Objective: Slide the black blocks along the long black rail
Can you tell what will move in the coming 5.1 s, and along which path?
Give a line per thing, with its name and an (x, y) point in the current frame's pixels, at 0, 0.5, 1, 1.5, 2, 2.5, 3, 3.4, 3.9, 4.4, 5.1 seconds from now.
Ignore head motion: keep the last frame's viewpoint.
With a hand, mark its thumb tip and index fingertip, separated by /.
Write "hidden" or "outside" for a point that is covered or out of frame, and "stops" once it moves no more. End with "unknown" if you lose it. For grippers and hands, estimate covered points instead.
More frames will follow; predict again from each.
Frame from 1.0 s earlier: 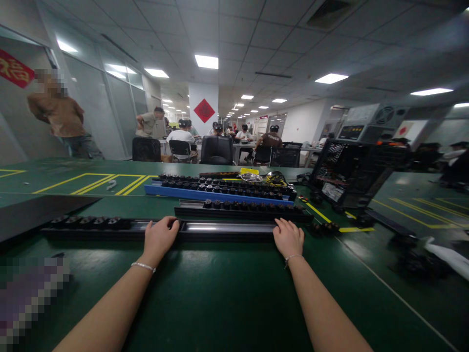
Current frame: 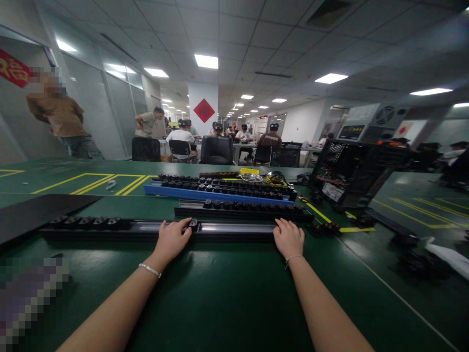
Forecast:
small black slider block: (193, 225) (196, 225) (196, 224) (199, 225) (205, 226) (208, 225) (211, 226) (218, 226) (219, 227) stops
left hand: (189, 227)/(191, 219) (192, 230)/(193, 219) (191, 230)/(193, 219) (192, 231)/(196, 220) (194, 234)/(200, 223) (198, 237)/(202, 225) (200, 240)/(205, 228) (205, 244)/(211, 228) (206, 245)/(214, 228) stops
right hand: (278, 228)/(275, 220) (278, 227)/(276, 220) (278, 228)/(275, 220) (279, 228)/(275, 220) (282, 229)/(277, 220) (281, 230)/(277, 223) (276, 228)/(272, 221) (235, 232)/(232, 219) (220, 232)/(220, 221) (221, 228)/(220, 223) (219, 227)/(221, 223)

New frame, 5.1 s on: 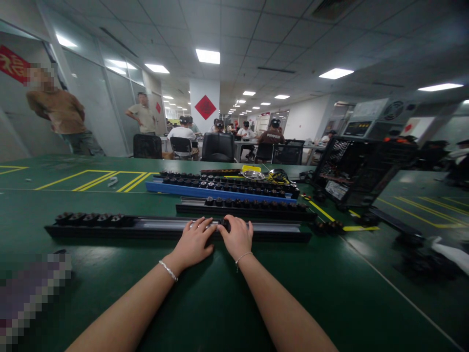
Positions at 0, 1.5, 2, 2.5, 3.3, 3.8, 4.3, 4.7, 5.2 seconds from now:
small black slider block: (225, 225) (236, 223) (239, 223) (242, 222) (249, 222) (256, 221) (259, 222) (262, 221) (265, 222)
right hand: (221, 225)/(224, 220) (236, 226)/(234, 219) (238, 226)/(237, 220) (238, 223)/(238, 221) (246, 224)/(248, 216) (254, 224)/(254, 216) (256, 224)/(259, 217) (258, 224)/(261, 216) (261, 224)/(264, 215)

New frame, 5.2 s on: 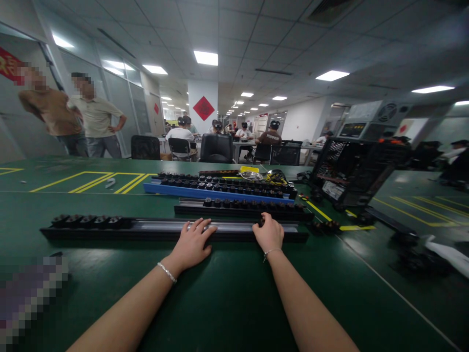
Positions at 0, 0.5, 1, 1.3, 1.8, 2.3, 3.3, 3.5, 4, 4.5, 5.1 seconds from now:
small black slider block: (262, 222) (266, 222) (269, 222) (271, 222) (275, 223) (277, 222) (282, 222) (283, 223) (286, 224) (289, 223) (293, 224)
right hand: (258, 225)/(262, 215) (262, 225)/(263, 214) (266, 225)/(267, 215) (268, 225)/(270, 215) (272, 225)/(273, 216) (274, 225)/(274, 215) (279, 225)/(281, 214) (280, 225)/(282, 216) (282, 225)/(283, 220) (284, 225)/(289, 219) (287, 225)/(292, 221)

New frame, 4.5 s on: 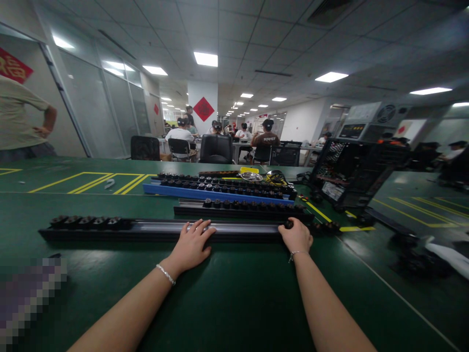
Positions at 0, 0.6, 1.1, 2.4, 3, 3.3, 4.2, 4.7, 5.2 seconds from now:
small black slider block: (289, 224) (293, 225) (298, 225) (309, 226) (320, 230) (317, 229) hidden hidden hidden
left hand: (208, 247)/(216, 230) (208, 247)/(215, 231) (207, 247)/(216, 231) (207, 246)/(215, 230) (207, 247)/(215, 231) (207, 247)/(215, 231) (188, 223)/(189, 214) (144, 221)/(132, 217) (145, 221)/(133, 217)
right hand: (284, 226)/(289, 220) (287, 226)/(292, 222) (291, 226)/(296, 222) (301, 226)/(307, 223) (313, 230)/(318, 228) (311, 230)/(316, 226) (292, 222)/(288, 217) (287, 228)/(281, 221) (287, 227)/(282, 220)

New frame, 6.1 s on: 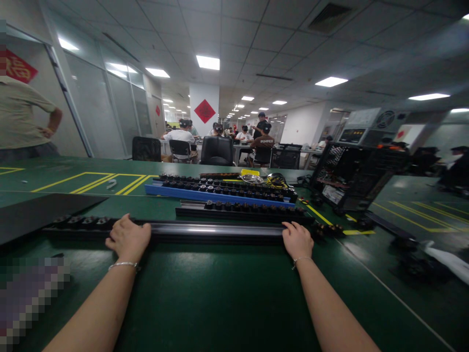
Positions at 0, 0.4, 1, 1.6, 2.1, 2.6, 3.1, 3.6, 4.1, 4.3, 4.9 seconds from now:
small black slider block: (134, 224) (137, 224) (142, 223) (149, 224) (151, 223) (156, 223) (159, 223) (166, 223) (174, 225) (176, 225) (181, 225)
left hand: (145, 222)/(127, 217) (145, 222)/(131, 217) (150, 221)/(136, 216) (154, 221)/(141, 214) (157, 220)/(146, 215) (162, 219)/(154, 216) (165, 219)/(157, 216) (171, 220)/(165, 218) (178, 222)/(174, 224) stops

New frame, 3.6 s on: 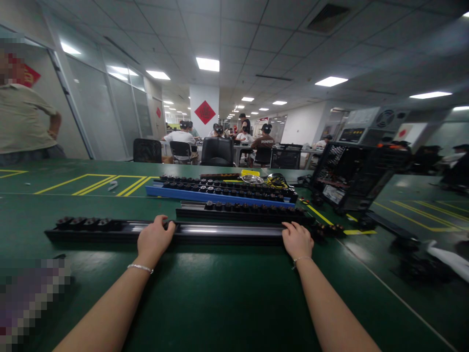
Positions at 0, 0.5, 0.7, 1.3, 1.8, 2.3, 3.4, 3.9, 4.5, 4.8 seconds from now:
small black slider block: (166, 224) (174, 226) (176, 226) (181, 225) (182, 226) (186, 226) (194, 226) (198, 226) (200, 226) (203, 227)
left hand: (171, 221)/(165, 219) (178, 223)/(175, 224) (178, 224)/(176, 226) (177, 224)/(177, 224) (177, 223)/(178, 225) (181, 223)/(182, 227) (188, 226)/(190, 223) (194, 230)/(195, 224) (195, 230)/(197, 224) (198, 231)/(199, 224)

